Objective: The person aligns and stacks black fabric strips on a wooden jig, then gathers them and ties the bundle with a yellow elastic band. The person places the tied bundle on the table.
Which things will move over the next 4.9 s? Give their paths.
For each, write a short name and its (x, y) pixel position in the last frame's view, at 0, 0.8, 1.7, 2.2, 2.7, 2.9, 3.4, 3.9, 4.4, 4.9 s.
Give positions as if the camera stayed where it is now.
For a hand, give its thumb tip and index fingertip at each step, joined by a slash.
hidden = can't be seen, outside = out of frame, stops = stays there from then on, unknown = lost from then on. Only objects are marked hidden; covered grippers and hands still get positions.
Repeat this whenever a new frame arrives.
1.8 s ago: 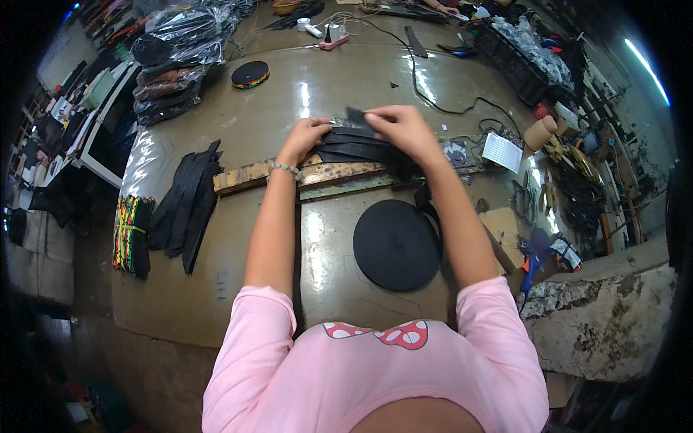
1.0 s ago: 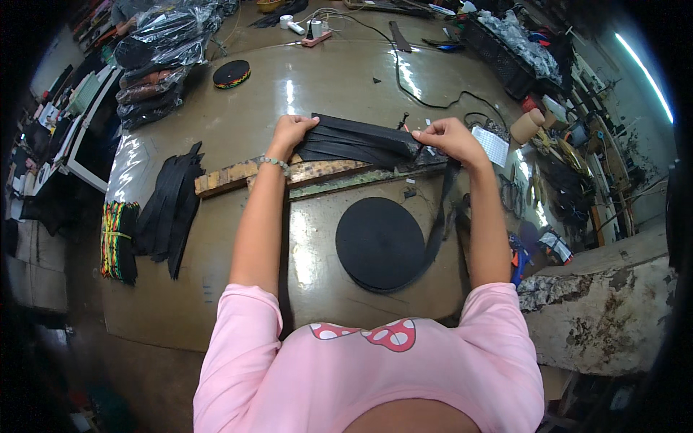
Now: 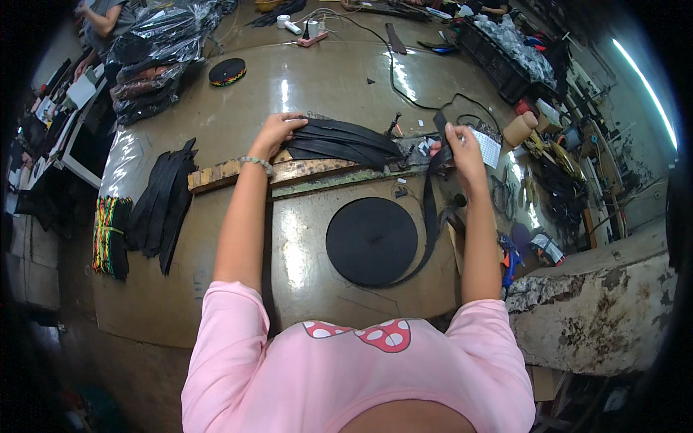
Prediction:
left hand: (307, 119)/(305, 120) (379, 147)/(382, 167) (312, 107)/(307, 107) (307, 117)/(305, 124) (308, 116)/(306, 119) (306, 120)/(306, 117) (309, 116)/(309, 124) (311, 117)/(306, 126) (309, 118)/(305, 126) (309, 120)/(308, 120)
right hand: (444, 128)/(442, 136) (393, 198)/(369, 185) (434, 138)/(429, 143) (426, 137)/(424, 141) (425, 150)/(427, 154) (400, 112)/(402, 115) (324, 114)/(332, 117) (428, 127)/(431, 136) (421, 152)/(427, 163) (377, 100)/(380, 106)

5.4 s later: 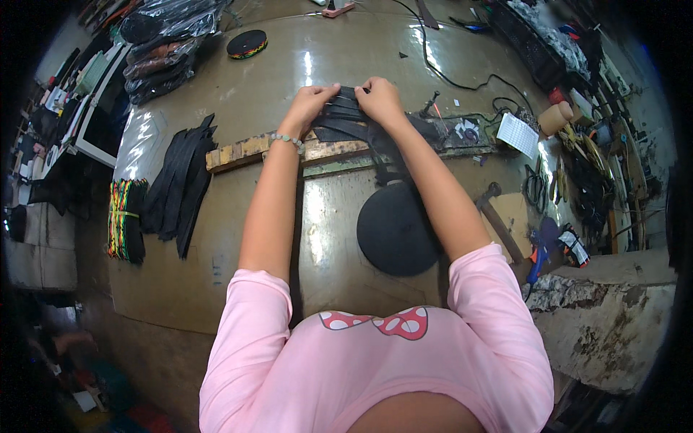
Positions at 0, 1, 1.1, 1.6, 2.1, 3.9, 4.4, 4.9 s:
bunch of black fabric strips: (357, 121) (374, 123) (374, 123) (374, 122) (368, 119) stops
left hand: (337, 89)/(337, 96) (337, 92)/(333, 99) (336, 93)/(333, 99) (332, 92)/(326, 90) (318, 89)/(312, 93) (338, 121)/(331, 112) (351, 89)/(345, 85) (315, 65)/(310, 77)
right hand: (356, 88)/(364, 93) (450, 126)/(453, 139) (448, 127)/(451, 140) (479, 160)/(494, 159) (360, 148)/(385, 104) unknown

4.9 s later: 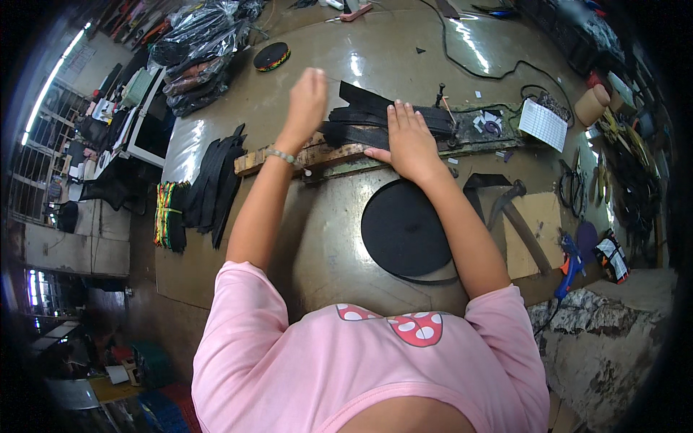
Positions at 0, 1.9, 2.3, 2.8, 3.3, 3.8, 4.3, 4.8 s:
bunch of black fabric strips: (379, 119) (384, 121) (379, 134) (312, 154) (225, 179) (215, 186) (225, 181) (225, 181)
left hand: (320, 73)/(321, 84) (340, 193)/(352, 130) (375, 154)/(375, 120) (287, 181)/(281, 156) (190, 316)/(201, 323) (210, 336)/(185, 345) (238, 198)/(199, 150) (226, 311)/(240, 307)
right hand: (367, 151)/(395, 105) (396, 146)/(397, 113) (396, 146)/(387, 124) (331, 154)/(305, 143) (229, 150)/(207, 163) (221, 179)/(196, 166) (335, 325)/(322, 292) outside

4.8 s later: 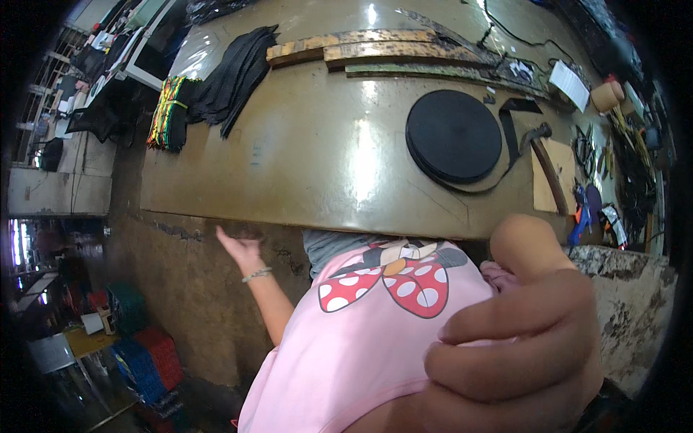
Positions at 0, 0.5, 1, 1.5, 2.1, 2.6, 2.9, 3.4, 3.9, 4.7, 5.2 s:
wooden drawer: hidden (239, 231) (222, 253) (235, 247) (238, 261) (243, 253) (245, 259) (245, 259) (252, 237) hidden hidden
black smartphone: hidden hidden (235, 227) (230, 229) (221, 267) (221, 267) (221, 267) (221, 267) (221, 267) hidden hidden
yellow plastic band: hidden hidden hidden hidden hidden hidden hidden (271, 236) (269, 205) (271, 109) (371, 45)
left hand: (218, 227)/(232, 227) (232, 240)/(253, 217) (240, 262)/(225, 263) (249, 249)/(219, 255) (240, 255)/(218, 265) (233, 230)/(238, 221) (252, 215)/(253, 205) (228, 237)/(226, 225) (238, 262)/(241, 249) (214, 171)/(207, 153) (304, 73)/(310, 78)
right hand: (384, 374)/(364, 373) (335, 244)/(326, 234) (291, 265)/(283, 253) (265, 230)/(255, 199) (269, 220)/(262, 206) (251, 266)/(248, 250) (287, 232)/(294, 222) (303, 228)/(277, 221) unknown

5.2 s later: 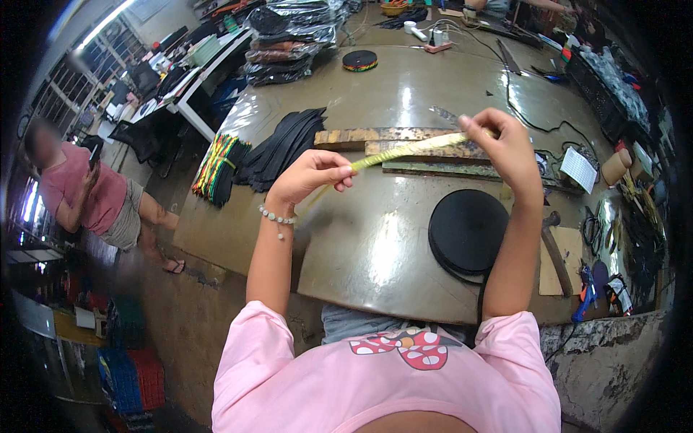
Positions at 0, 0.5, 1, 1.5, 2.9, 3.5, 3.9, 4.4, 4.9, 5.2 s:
yellow plastic band: (406, 150) (367, 151) (362, 155) (351, 160) (359, 153) (361, 167) (351, 164) (360, 173) (367, 186) (361, 192)
left hand: (348, 168)/(353, 172) (361, 166)/(365, 167) (372, 185)/(367, 181) (367, 182)/(358, 173) (364, 178)/(358, 174) (370, 178)/(371, 177) (366, 174)/(364, 174) stops
right hand: (465, 122)/(476, 127) (371, 152)/(371, 156) (374, 162)/(377, 141) (370, 164)/(366, 173) (374, 169)/(370, 169) (376, 171)/(376, 174) (371, 172)/(373, 174) (375, 171)/(375, 173) (376, 167)/(373, 170) (376, 167)/(376, 167)

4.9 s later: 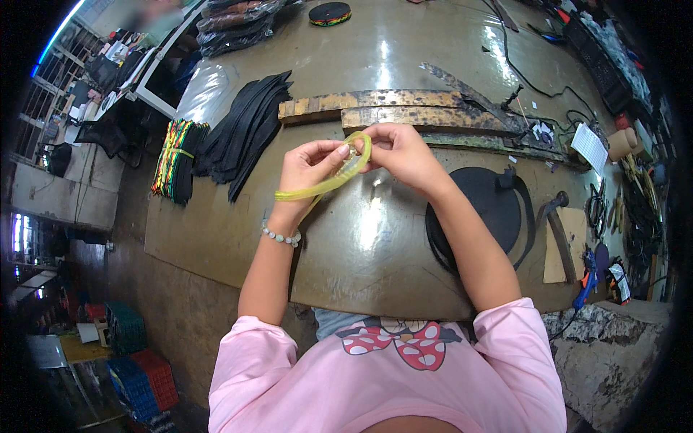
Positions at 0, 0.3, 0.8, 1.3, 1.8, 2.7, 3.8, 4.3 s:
yellow plastic band: (346, 168) (340, 175) (395, 147) (338, 150) (498, 116) (310, 322) (248, 284) (254, 283)
thin yellow plastic strand: hidden hidden hidden hidden (186, 327) (272, 321) (178, 325) (210, 312)
left hand: (345, 151)/(345, 147) (341, 150)/(343, 145) (346, 148)/(346, 146) (306, 134)/(313, 132) (202, 321)/(207, 317) (305, 345)/(306, 330) (177, 329)/(180, 325) (201, 296)/(208, 286)
right hand: (357, 143)/(353, 146) (357, 143)/(357, 142) (356, 147)/(357, 147) (371, 131)/(363, 133) (550, 78)/(530, 67) (330, 347)/(339, 336) (317, 299)/(319, 307) (317, 300)/(321, 308)

